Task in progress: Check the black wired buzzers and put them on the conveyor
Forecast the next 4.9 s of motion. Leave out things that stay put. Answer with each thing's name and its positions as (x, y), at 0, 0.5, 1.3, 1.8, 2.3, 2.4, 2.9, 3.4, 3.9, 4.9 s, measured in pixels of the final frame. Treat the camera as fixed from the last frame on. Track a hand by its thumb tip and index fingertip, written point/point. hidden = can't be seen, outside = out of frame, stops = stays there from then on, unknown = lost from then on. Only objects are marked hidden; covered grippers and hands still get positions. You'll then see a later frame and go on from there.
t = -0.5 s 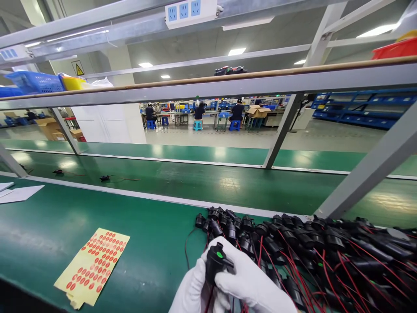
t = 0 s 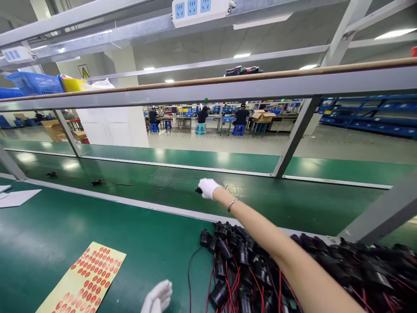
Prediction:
black wired buzzer: (200, 190) (148, 200) stops
black wired buzzer: (206, 237) (203, 236) (223, 309) (229, 312) outside outside outside outside outside outside
right hand: (198, 191)/(199, 185) (199, 238)/(201, 231) (234, 298)/(209, 270) outside/(209, 273) outside/(226, 283) outside/(227, 289) outside/(224, 299) outside outside (257, 304)/(230, 309)

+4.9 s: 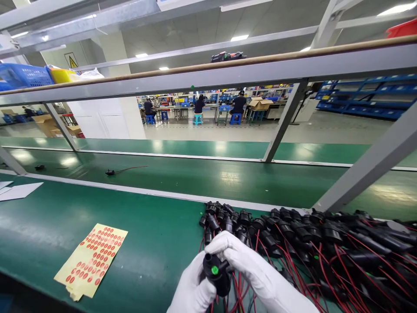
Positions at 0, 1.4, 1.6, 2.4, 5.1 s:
black wired buzzer: (216, 271) (180, 177) (118, 177) stops
black wired buzzer: hidden hidden hidden (200, 250) (224, 292)
right hand: (224, 244)/(207, 253) (184, 182)/(185, 178) (193, 208)/(198, 209) (209, 260)/(197, 237) (243, 272)/(227, 280)

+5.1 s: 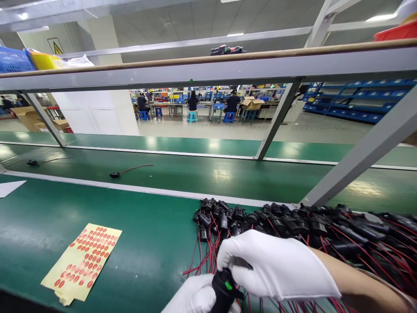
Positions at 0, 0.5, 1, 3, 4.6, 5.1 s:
black wired buzzer: (223, 290) (234, 293) (239, 297) (205, 250) (168, 174) (168, 174)
black wired buzzer: hidden hidden hidden hidden (204, 218) (208, 253)
right hand: (242, 269)/(226, 277) (245, 280)/(238, 281) (251, 286)/(242, 288) (226, 266)/(202, 238) (205, 221)/(210, 217) (216, 253)/(209, 241)

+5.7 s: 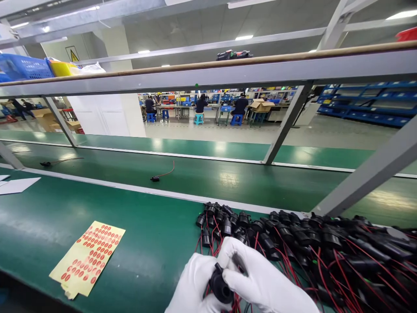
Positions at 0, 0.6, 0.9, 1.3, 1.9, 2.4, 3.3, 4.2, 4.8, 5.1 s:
black wired buzzer: (221, 285) (205, 255) (210, 263) (205, 271) hidden (202, 262) (219, 268) (195, 181) (178, 186) (178, 186)
black wired buzzer: hidden hidden hidden hidden hidden hidden hidden hidden (198, 211) (205, 239)
yellow sheet of red stickers: (89, 257) (89, 257) (89, 257) (89, 257) (89, 257) (89, 257) (89, 257) (102, 245) (155, 239) (155, 238)
left hand: (234, 299)/(231, 279) (202, 245)/(233, 273) (203, 251)/(233, 285) (213, 260)/(232, 283) (209, 268)/(235, 304) (203, 243)/(227, 287) (225, 286)/(217, 263) (125, 253)/(114, 247) (178, 245)/(183, 237) (195, 237)/(217, 249)
right hand: (225, 278)/(225, 272) (220, 265)/(205, 236) (229, 283)/(207, 239) (224, 279)/(210, 244) (222, 290)/(209, 248) (223, 253)/(203, 241) (222, 293)/(212, 258) (200, 191)/(201, 186) (194, 213)/(195, 209) (208, 242)/(198, 229)

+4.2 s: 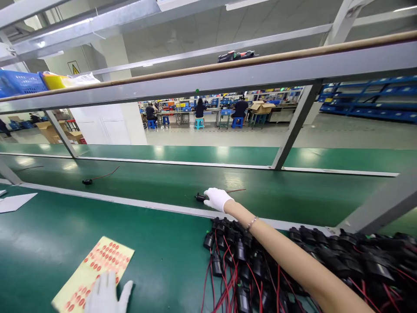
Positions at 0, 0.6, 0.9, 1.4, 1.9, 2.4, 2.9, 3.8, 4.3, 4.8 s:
black wired buzzer: (201, 198) (62, 195) stops
black wired buzzer: hidden (205, 233) (217, 280) (226, 305) outside outside (160, 307) hidden hidden hidden
yellow sheet of red stickers: (96, 274) (156, 267) stops
left hand: (122, 283)/(110, 275) (183, 281)/(188, 267) (204, 280)/(234, 296) (218, 296)/(248, 311) outside/(237, 306) outside/(235, 304) outside/(163, 298) unknown
right hand: (206, 205)/(206, 199) (200, 235)/(202, 229) (221, 284)/(208, 263) outside/(214, 275) outside/(236, 291) outside/(231, 305) (262, 261)/(249, 258) (209, 231)/(212, 226) (206, 230)/(210, 223) (204, 228)/(207, 234)

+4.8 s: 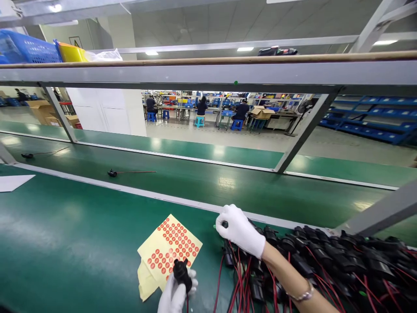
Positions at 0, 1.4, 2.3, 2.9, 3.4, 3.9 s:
black wired buzzer: hidden (231, 304) (250, 301) outside (259, 311) outside
small green round sticker: hidden (234, 259) hidden hidden outside outside
right hand: (219, 221)/(223, 227) (235, 257)/(236, 269) (278, 298)/(281, 311) outside/(255, 301) outside/(267, 309) (277, 307)/(271, 311)

